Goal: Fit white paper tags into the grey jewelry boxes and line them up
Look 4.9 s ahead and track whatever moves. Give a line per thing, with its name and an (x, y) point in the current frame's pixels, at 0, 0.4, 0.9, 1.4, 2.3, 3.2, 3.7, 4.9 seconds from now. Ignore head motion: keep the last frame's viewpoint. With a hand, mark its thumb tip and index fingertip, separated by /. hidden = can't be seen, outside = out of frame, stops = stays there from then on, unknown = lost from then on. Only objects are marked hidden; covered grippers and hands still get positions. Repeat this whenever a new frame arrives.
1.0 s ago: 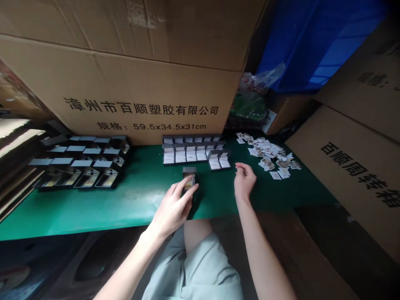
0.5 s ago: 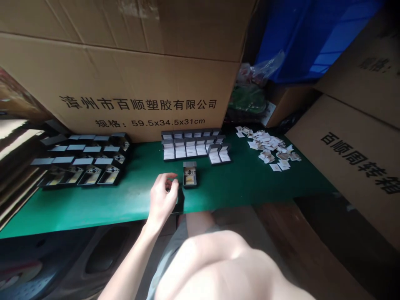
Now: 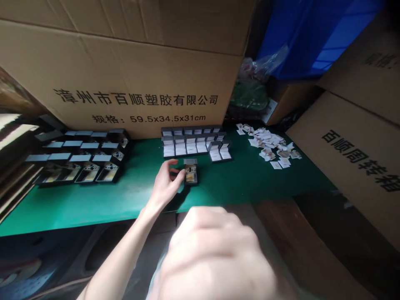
grey hinged jewelry box: (191, 172) (194, 169) (199, 170) (193, 167) (194, 168) (181, 147) (179, 141) (183, 141)
white paper tag insert: hidden hidden hidden hidden (272, 152) (189, 131) (195, 137) (183, 143)
left hand: (184, 170)/(177, 163) (198, 163)/(195, 164) (201, 163)/(199, 166) (197, 160)/(194, 163) (196, 162)/(194, 165) (183, 141)/(182, 140) (183, 147)/(183, 134) (185, 149)/(185, 135)
right hand: (187, 264)/(159, 282) (233, 187)/(224, 188) (252, 170)/(250, 165) (263, 156)/(263, 153) (264, 155)/(263, 156) (193, 122)/(195, 127) (201, 131)/(199, 131) (185, 143)/(189, 133)

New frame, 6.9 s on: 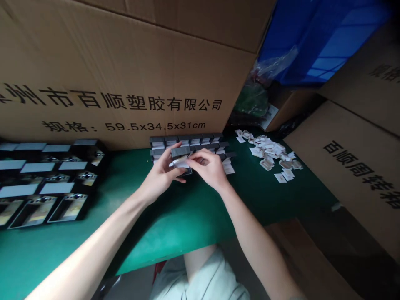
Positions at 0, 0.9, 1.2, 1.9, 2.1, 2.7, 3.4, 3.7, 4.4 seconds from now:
grey hinged jewelry box: (181, 161) (181, 162) (183, 163) (186, 166) (187, 168) (182, 162) stops
left hand: (189, 168)/(182, 142) (188, 169)/(186, 149) (188, 171)/(185, 148) (182, 174)/(188, 150) (181, 176)/(187, 149) (176, 166)/(182, 154) (173, 164)/(183, 152) (175, 164)/(178, 149) (172, 163)/(182, 154)
right hand: (186, 161)/(188, 162) (183, 165)/(188, 147) (181, 167)/(183, 151) (186, 164)/(184, 159) (188, 164)/(183, 155) (193, 161)/(184, 145) (191, 160)/(183, 153) (192, 159)/(188, 151) (190, 161)/(182, 151)

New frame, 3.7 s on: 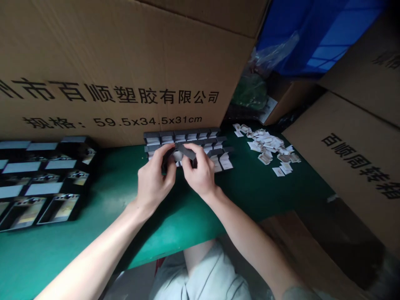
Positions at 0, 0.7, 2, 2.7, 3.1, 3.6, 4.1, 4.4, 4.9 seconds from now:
left hand: (170, 161)/(173, 145) (167, 160)/(176, 150) (167, 158)/(174, 155) (168, 157)/(174, 152) (170, 160)/(178, 149) stops

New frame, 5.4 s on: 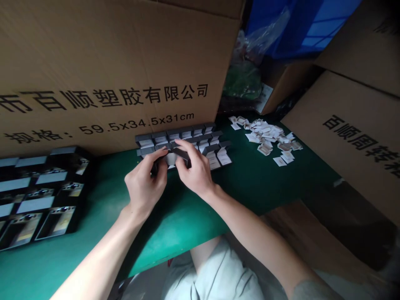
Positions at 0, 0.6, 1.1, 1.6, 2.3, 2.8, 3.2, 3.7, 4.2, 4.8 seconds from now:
grey hinged jewelry box: (172, 157) (172, 159) (173, 158) (177, 161) (169, 158) (165, 160) (165, 161) (153, 157) (153, 154) (160, 153)
white paper tag insert: (171, 158) (170, 160) (173, 158) (174, 160) (170, 153) (168, 155) (167, 157) (156, 152) (153, 150) hidden
white paper tag insert: hidden hidden hidden hidden (263, 149) (252, 165) (247, 180) (169, 179) (171, 155) (169, 156)
right hand: (181, 156)/(174, 142) (181, 157)/(177, 153) (182, 155)/(180, 151) (182, 153)/(180, 139) (261, 154)/(260, 147) (250, 167)/(248, 161) (242, 186)/(243, 181) (175, 195)/(163, 157) (171, 164)/(173, 149) (169, 163)/(172, 152)

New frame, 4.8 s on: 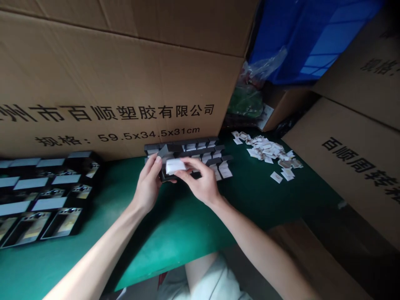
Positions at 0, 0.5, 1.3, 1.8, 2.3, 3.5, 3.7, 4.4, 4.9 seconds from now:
grey hinged jewelry box: (168, 163) (168, 163) (183, 163) (174, 159) (185, 165) (187, 165) (185, 164) (182, 162) (181, 163)
white paper tag insert: (176, 167) (172, 169) (183, 175) (179, 170) (184, 176) (186, 178) (183, 176) stops
left hand: (164, 157)/(168, 156) (163, 158)/(168, 154) (180, 173)/(177, 150) (171, 165)/(175, 161) (180, 172)/(181, 160) (182, 173)/(184, 158) (181, 173)/(181, 156) (177, 169)/(178, 157) (174, 167)/(179, 165)
right hand: (175, 173)/(178, 163) (172, 177)/(175, 164) (186, 167)/(185, 166) (182, 167)/(181, 163) (187, 166)/(190, 166) (186, 166)/(189, 167) (185, 167)/(185, 164) (184, 165)/(190, 166) (183, 165)/(189, 162)

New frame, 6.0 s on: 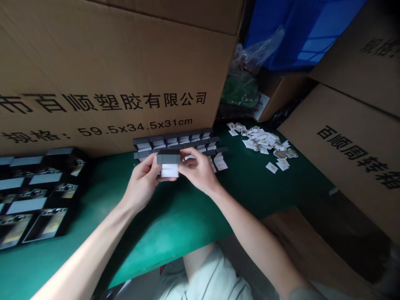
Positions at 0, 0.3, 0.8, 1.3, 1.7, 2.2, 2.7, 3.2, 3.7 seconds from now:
grey hinged jewelry box: (169, 163) (168, 161) (168, 161) (166, 161) (166, 162) (161, 161) (162, 161) (169, 161) (173, 153)
white paper tag insert: (169, 171) (171, 167) (169, 167) (168, 166) (169, 172) (164, 168) (165, 170) (169, 169) (174, 162)
left hand: (166, 160)/(171, 156) (170, 164)/(172, 153) (172, 167)/(173, 156) (171, 165)/(171, 156) (175, 166)/(170, 149) (171, 163)/(169, 159) (173, 165)/(168, 159) (167, 159)/(169, 147) (172, 162)/(168, 146)
right hand: (176, 166)/(177, 157) (178, 160)/(177, 155) (174, 167)/(174, 155) (176, 165)/(175, 155) (174, 170)/(175, 157) (171, 173)/(170, 149) (173, 171)/(170, 152) (174, 160)/(174, 154) (179, 154)/(179, 150)

